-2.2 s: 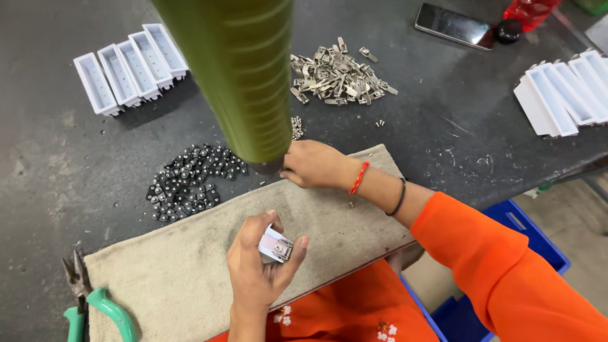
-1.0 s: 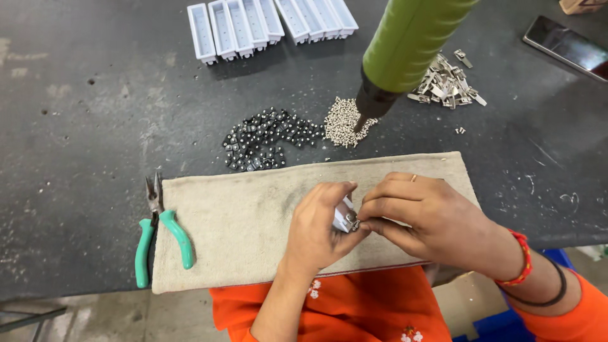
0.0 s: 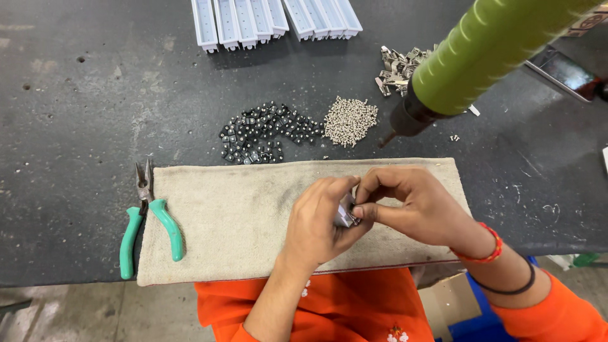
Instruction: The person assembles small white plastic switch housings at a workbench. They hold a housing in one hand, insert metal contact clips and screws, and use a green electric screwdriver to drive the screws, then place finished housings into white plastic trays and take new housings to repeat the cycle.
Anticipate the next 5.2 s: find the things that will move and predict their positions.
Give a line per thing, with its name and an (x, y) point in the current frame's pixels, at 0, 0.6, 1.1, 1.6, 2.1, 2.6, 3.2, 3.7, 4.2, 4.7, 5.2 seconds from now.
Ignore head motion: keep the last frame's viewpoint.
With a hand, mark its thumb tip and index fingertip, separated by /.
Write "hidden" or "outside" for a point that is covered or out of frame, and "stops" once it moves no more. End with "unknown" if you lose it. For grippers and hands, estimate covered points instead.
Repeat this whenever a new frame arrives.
white plastic switch housing: (344, 211) (347, 205) (348, 203) (348, 201) (348, 200) (339, 199) (341, 204) (339, 200) (319, 207) (310, 197) (321, 199)
green electric screwdriver: (485, 52) (477, 63) (521, 198) (516, 190) (508, 193) (477, 212) (525, 112) (490, 21) (490, 21) (389, 3) (543, 38)
metal contact clip: (352, 216) (356, 208) (356, 205) (356, 204) (357, 203) (349, 203) (351, 206) (348, 201) (328, 210) (317, 196) (327, 198)
left hand: (371, 217)/(352, 180) (376, 200)/(352, 173) (374, 206)/(350, 171) (374, 206)/(350, 169) (377, 202)/(350, 168) (371, 188)/(346, 173) (366, 195)/(336, 170) (362, 198)/(335, 175) (345, 203)/(314, 182) (335, 198)/(301, 169) (345, 202)/(315, 170)
right hand: (363, 213)/(364, 207) (472, 64)/(475, 52) (567, 198)/(539, 179) (547, 192)/(522, 176) (519, 200)/(513, 176) (517, 210)/(502, 172) (477, 165)/(500, 114) (355, 218)/(362, 207) (370, 195)/(377, 178) outside outside/(538, 11)

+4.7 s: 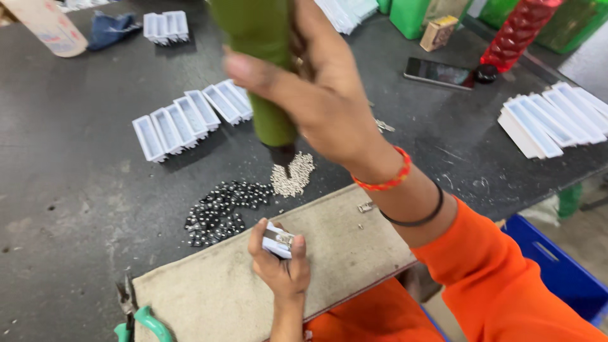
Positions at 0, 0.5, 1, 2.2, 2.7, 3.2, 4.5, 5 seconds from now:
white plastic switch housing: (277, 241) (289, 240) (309, 240) (306, 236) (297, 224) (302, 216) (313, 231) (308, 229)
green electric screwdriver: (264, 76) (377, 61) (421, 164) (401, 165) (389, 141) (409, 96) (406, 146) (395, 152)
metal contact clip: (283, 238) (294, 236) (317, 240) (314, 234) (305, 214) (305, 203) (319, 232) (316, 230)
left hand: (300, 234)/(261, 220) (311, 234)/(275, 216) (335, 234)/(299, 215) (333, 229)/(294, 209) (315, 211)/(287, 202) (314, 218)/(285, 186) (338, 221)/(306, 206) (331, 218)/(301, 205)
right hand: (252, 73)/(252, 16) (444, 34)/(335, 58) (468, 148)/(410, 127) (394, 195)/(410, 148) (376, 126)/(347, 107) (404, 80)/(373, 65) (440, 146)/(397, 108) (440, 153)/(393, 111)

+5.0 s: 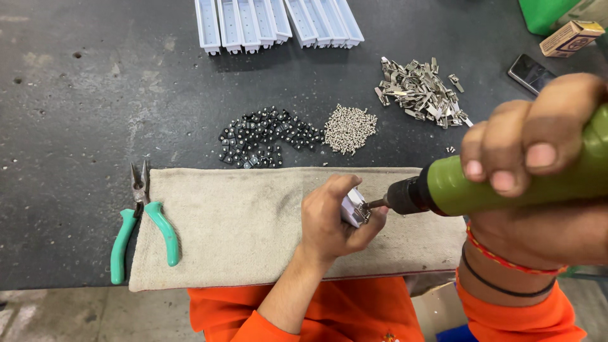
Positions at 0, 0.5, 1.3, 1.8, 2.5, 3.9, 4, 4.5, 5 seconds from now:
white plastic switch housing: (353, 207) (354, 207) (337, 208) (344, 215) (354, 216) (334, 220) (335, 221) (338, 221) (345, 218)
green electric screwdriver: (508, 171) (524, 151) (602, 59) (570, 102) (386, 61) stops
metal contact clip: (361, 212) (364, 208) (341, 208) (348, 215) (400, 190) (389, 205) (388, 211) (397, 200) (349, 197)
left hand: (382, 206)/(358, 180) (383, 203)/(362, 180) (362, 202)/(340, 181) (373, 210)/(347, 187) (375, 212)/(354, 189) (355, 217)/(335, 193) (355, 217)/(334, 194) (358, 217)/(337, 194) (366, 216)/(344, 196)
right hand: outside/(578, 129) outside/(545, 104) outside/(533, 45) (593, 183)/(539, 126) (404, 204)/(398, 191) (406, 204)/(404, 196) (413, 206)/(406, 191) (405, 206)/(399, 182) (511, 182)/(440, 143)

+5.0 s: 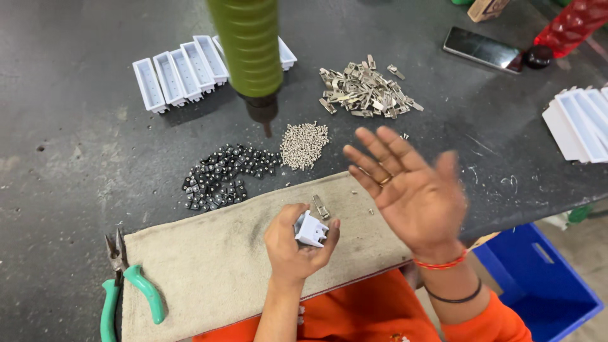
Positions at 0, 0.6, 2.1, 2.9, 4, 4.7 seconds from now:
white plastic switch housing: (311, 229) (314, 228) (326, 211) (270, 230) stops
green electric screwdriver: (249, 52) (387, 68) (381, 132) (394, 134) stops
left hand: (335, 220)/(307, 207) (341, 217)/(311, 205) (352, 201)/(322, 186) (359, 278)/(355, 253) (353, 286)/(362, 272) (356, 294)/(368, 274)
right hand: (448, 154)/(380, 134) (367, 140)/(367, 56) (376, 157)/(366, 141) (470, 248)/(387, 227) (458, 271)/(374, 250) (489, 290)/(391, 253)

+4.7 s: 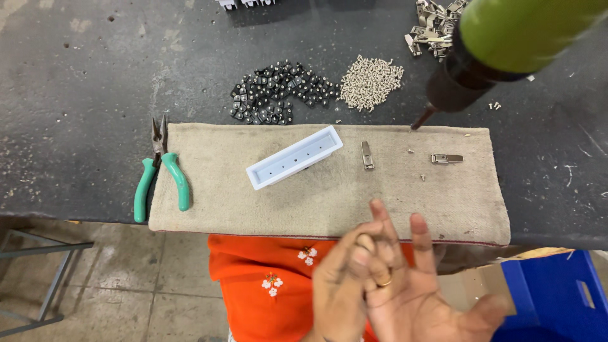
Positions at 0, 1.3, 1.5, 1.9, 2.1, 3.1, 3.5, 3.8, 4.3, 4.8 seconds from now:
left hand: (361, 250)/(380, 236) (350, 270)/(353, 241) (344, 266)/(359, 258) (360, 270)/(371, 251) (345, 262)/(366, 263) (311, 231)/(344, 242) (257, 232)/(314, 215) (213, 244)/(307, 189) (240, 232)/(320, 193) (347, 186)/(347, 171)
right hand: (513, 297)/(414, 223) (521, 309)/(434, 224) (513, 337)/(423, 244) (527, 326)/(429, 236) outside/(432, 252) (499, 281)/(400, 216) (496, 273)/(399, 214) (528, 257)/(442, 206) (467, 180)/(443, 167) (342, 201)/(354, 185)

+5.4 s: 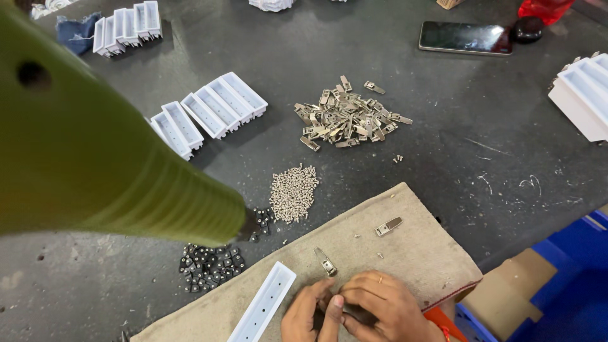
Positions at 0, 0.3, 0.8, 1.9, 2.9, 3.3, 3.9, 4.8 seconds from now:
white plastic switch housing: (262, 306) (262, 306) (287, 286) (302, 318) (298, 323) (302, 320) stops
metal contact clip: hidden hidden hidden hidden (316, 146) (359, 223) (339, 274) hidden
left hand: (338, 297)/(331, 282) (335, 301)/(328, 289) (308, 282)/(279, 258) (336, 296)/(287, 279) (327, 297)/(293, 285) (331, 298)/(297, 285) (335, 295)/(299, 280) (332, 299)/(297, 282)
right hand: (342, 317)/(343, 296) (346, 320)/(348, 302) (362, 322)/(362, 306) (359, 310)/(356, 297) (314, 151)/(324, 144) (374, 230)/(369, 216) (349, 280)/(342, 267) (341, 290)/(334, 274)

